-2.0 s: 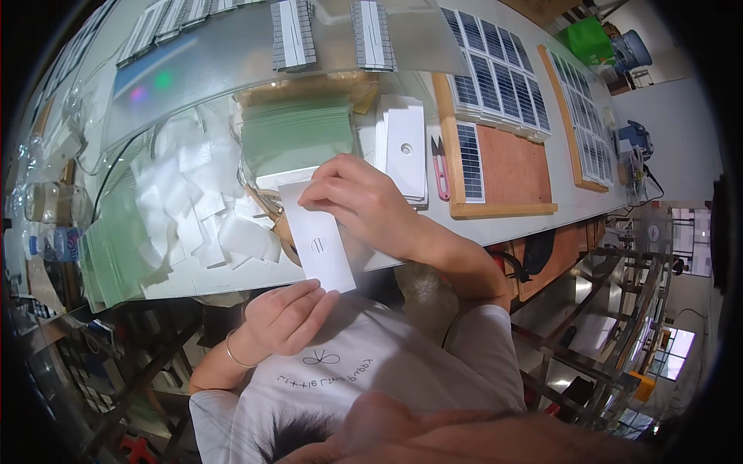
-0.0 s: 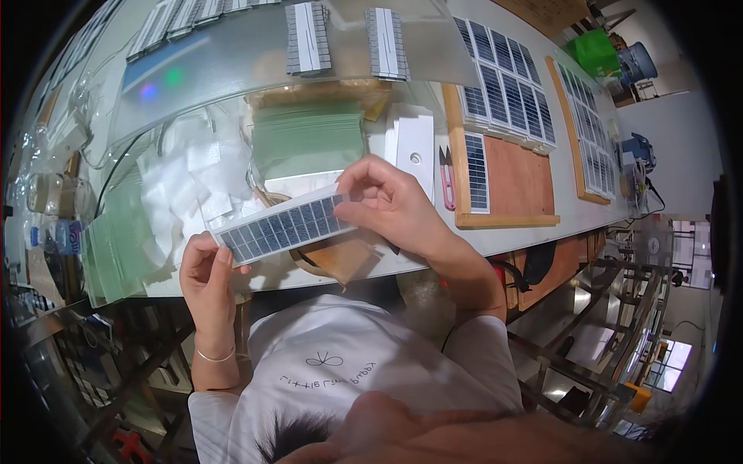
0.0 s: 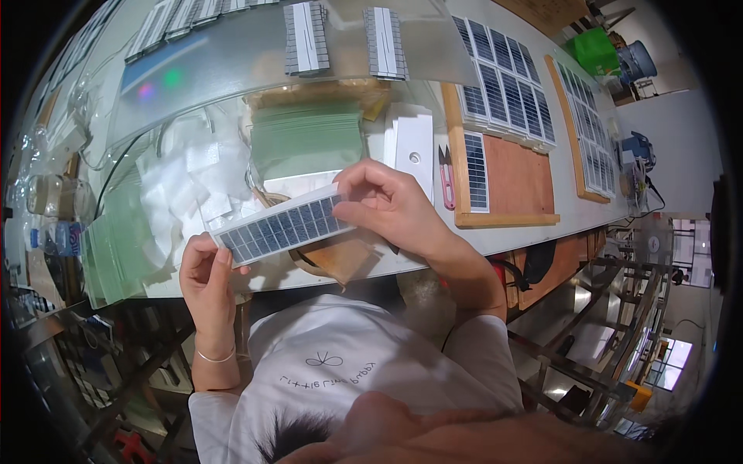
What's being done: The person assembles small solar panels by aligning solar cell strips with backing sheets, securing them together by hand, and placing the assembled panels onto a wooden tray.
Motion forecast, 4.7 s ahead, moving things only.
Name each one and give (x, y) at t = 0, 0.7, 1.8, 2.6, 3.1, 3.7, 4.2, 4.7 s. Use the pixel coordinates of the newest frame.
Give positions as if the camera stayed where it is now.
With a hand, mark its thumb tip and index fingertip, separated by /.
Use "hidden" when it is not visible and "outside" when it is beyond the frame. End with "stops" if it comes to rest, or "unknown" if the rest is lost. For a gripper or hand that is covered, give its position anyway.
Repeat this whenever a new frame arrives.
small solar panel with white backing: (284, 227) (306, 243) (349, 291) (478, 171) stops
translucent film strip: hidden hidden hidden (263, 243) (254, 244) (194, 215) (215, 203) (133, 264)
clear glass plate: hidden hidden hidden hidden hidden (313, 149) (333, 232) (329, 249)
left hand: (225, 246)/(225, 248) (253, 260)/(250, 250) (281, 287)/(232, 247) (261, 268)/(253, 242) (234, 260)/(236, 253) (172, 226)/(161, 204) (193, 231)/(193, 226) (106, 285)/(100, 258)
right hand: (338, 214)/(340, 192) (355, 221)/(355, 189) (371, 299)/(353, 267) (497, 179)/(504, 165) (389, 416)/(380, 417) (300, 159)/(291, 143) (331, 241)/(299, 187) (230, 176)/(227, 170)

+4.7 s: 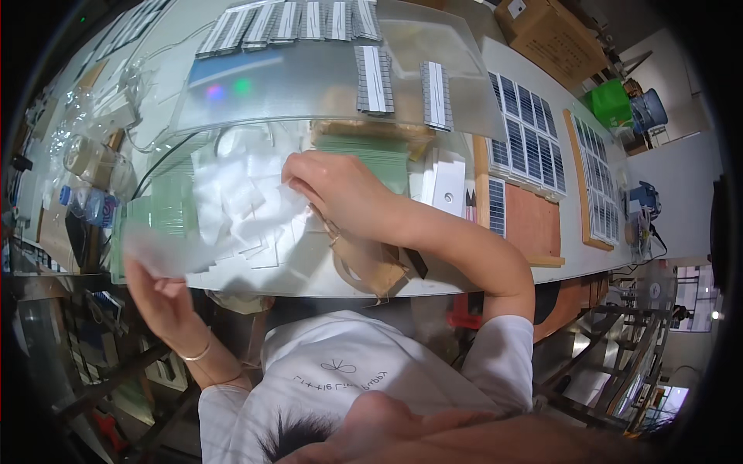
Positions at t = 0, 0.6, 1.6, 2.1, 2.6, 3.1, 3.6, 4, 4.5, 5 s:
solar cell strip: hidden hidden hidden hidden hidden (437, 94) (433, 94) (456, 66) (368, 260) (366, 258)
translucent film strip: (174, 249) (217, 238) (302, 257) (363, 268) (366, 261) (365, 265) (364, 262) (365, 266) hidden hidden
left hand: (142, 263)/(140, 236) (201, 248)/(196, 244) (283, 246)/(284, 247) (252, 217)/(247, 197) (365, 314)/(376, 310) (358, 317)/(365, 309) (361, 318)/(364, 310) (340, 318)/(345, 315) (346, 328)/(362, 321) (352, 312)/(368, 304)
right hand: (292, 188)/(291, 182) (254, 267)/(247, 238) (322, 277)/(326, 266) (371, 239)/(359, 215) (367, 219)/(365, 209) (372, 220)/(372, 210) (431, 85)/(439, 56) (459, 51)/(465, 29) (363, 239)/(355, 211) (371, 230)/(368, 207)

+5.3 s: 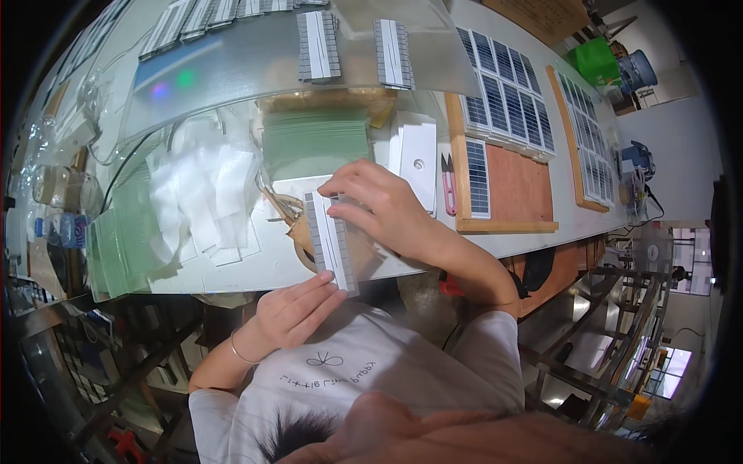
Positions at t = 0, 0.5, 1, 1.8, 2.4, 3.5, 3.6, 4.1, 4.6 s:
solar cell strip: (331, 242) (331, 242) (331, 244) hidden hidden (295, 226) (294, 228) (293, 232) (319, 252)
white backing sheet with hole: (418, 165) (417, 165) (416, 165) (330, 245) (330, 250) hidden hidden hidden hidden
left hand: (325, 303)/(338, 292) (323, 305)/(339, 294) (323, 305)/(339, 295) (320, 304)/(335, 306) (322, 305)/(334, 300) (239, 245)/(241, 240) (240, 246)/(241, 241) (239, 250)/(238, 248) (266, 266)/(247, 234)
right hand: (335, 212)/(328, 193) (379, 172)/(374, 147) (426, 141)/(427, 119) (342, 213)/(329, 180) (335, 221)/(329, 214) (348, 218)/(348, 185) (347, 217)/(348, 186) (347, 220)/(347, 190) (368, 240)/(362, 216)

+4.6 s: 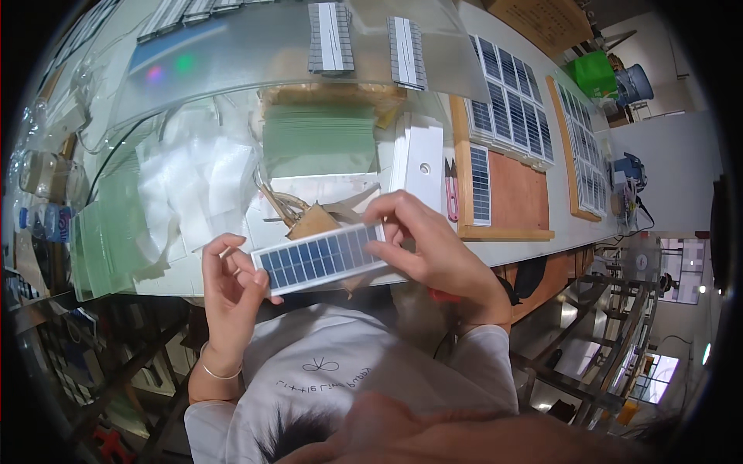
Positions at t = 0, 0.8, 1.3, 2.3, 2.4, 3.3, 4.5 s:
solar cell strip: (320, 258) (329, 267) (331, 264) (484, 187) stops
translucent film strip: hidden hidden hidden hidden hidden (226, 193) (204, 215)
clear glass plate: hidden hidden hidden hidden hidden (344, 252) (335, 267)
left hand: (261, 271)/(241, 236) (274, 278)/(258, 242) (275, 278)/(250, 240) (227, 266)/(228, 254) (229, 263)/(229, 251) (241, 202)/(229, 194) (184, 199)/(186, 203)
right hand: (373, 247)/(367, 221) (379, 264)/(372, 247) (380, 269)/(371, 254) (511, 182)/(518, 167) (496, 170)/(505, 145) (347, 241)/(328, 187) (301, 228)/(286, 221)

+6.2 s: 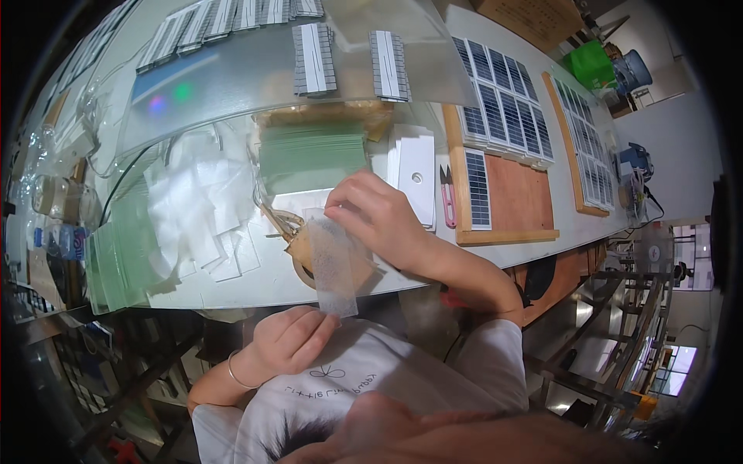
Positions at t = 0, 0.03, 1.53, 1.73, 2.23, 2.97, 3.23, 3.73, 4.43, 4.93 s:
solar cell strip: (389, 65) (389, 65) (332, 263) (332, 261) (331, 260) (330, 260) (330, 261) hidden hidden hidden
white backing sheet with hole: (417, 177) (417, 177) (417, 177) (417, 177) (417, 177) (417, 177) (418, 179) (339, 267) (329, 269) (330, 293)
left hand: (329, 320)/(333, 314) (329, 320)/(333, 314) (318, 342)/(332, 340) (327, 322)/(340, 318) (326, 319)/(340, 310) (326, 319)/(340, 312) (328, 318)/(341, 312) (321, 319)/(333, 324) (320, 319)/(328, 315) (303, 335)/(307, 329)
right hand: (333, 215)/(335, 205) (334, 215)/(335, 205) (324, 245)/(312, 214) (320, 240)/(307, 209) (335, 232)/(329, 209) (427, 149)/(431, 126) (425, 155)/(427, 130) (346, 231)/(343, 199) (333, 240)/(325, 233) (360, 236)/(339, 239)

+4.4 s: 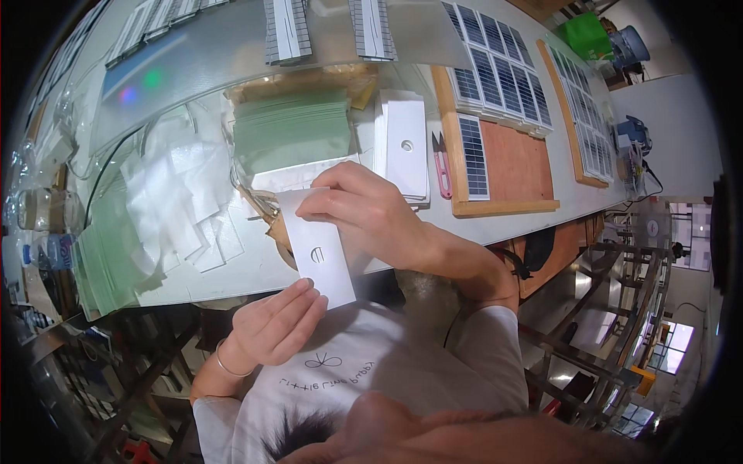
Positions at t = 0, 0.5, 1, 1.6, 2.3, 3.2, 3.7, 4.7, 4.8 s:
solar cell strip: hidden hidden (280, 234) (278, 236) (291, 236) (301, 258) (494, 153) (480, 163) (480, 163)
white backing sheet with hole: (316, 251) (318, 278) hidden hidden hidden hidden hidden hidden hidden
left hand: (311, 305)/(318, 301) (293, 325)/(297, 318) (223, 251)/(225, 248) (221, 253)/(221, 256) (229, 255)/(229, 249) (251, 273)/(218, 246) (229, 254)/(214, 230) (221, 251)/(212, 240) (221, 245)/(212, 232)
right hand: (318, 219)/(308, 212) (346, 213)/(322, 218) (338, 220)/(338, 178) (337, 218)/(333, 184) (347, 225)/(341, 187) (359, 254)/(347, 225) (490, 162)/(494, 145) (483, 214)/(494, 201) (481, 213)/(492, 202)

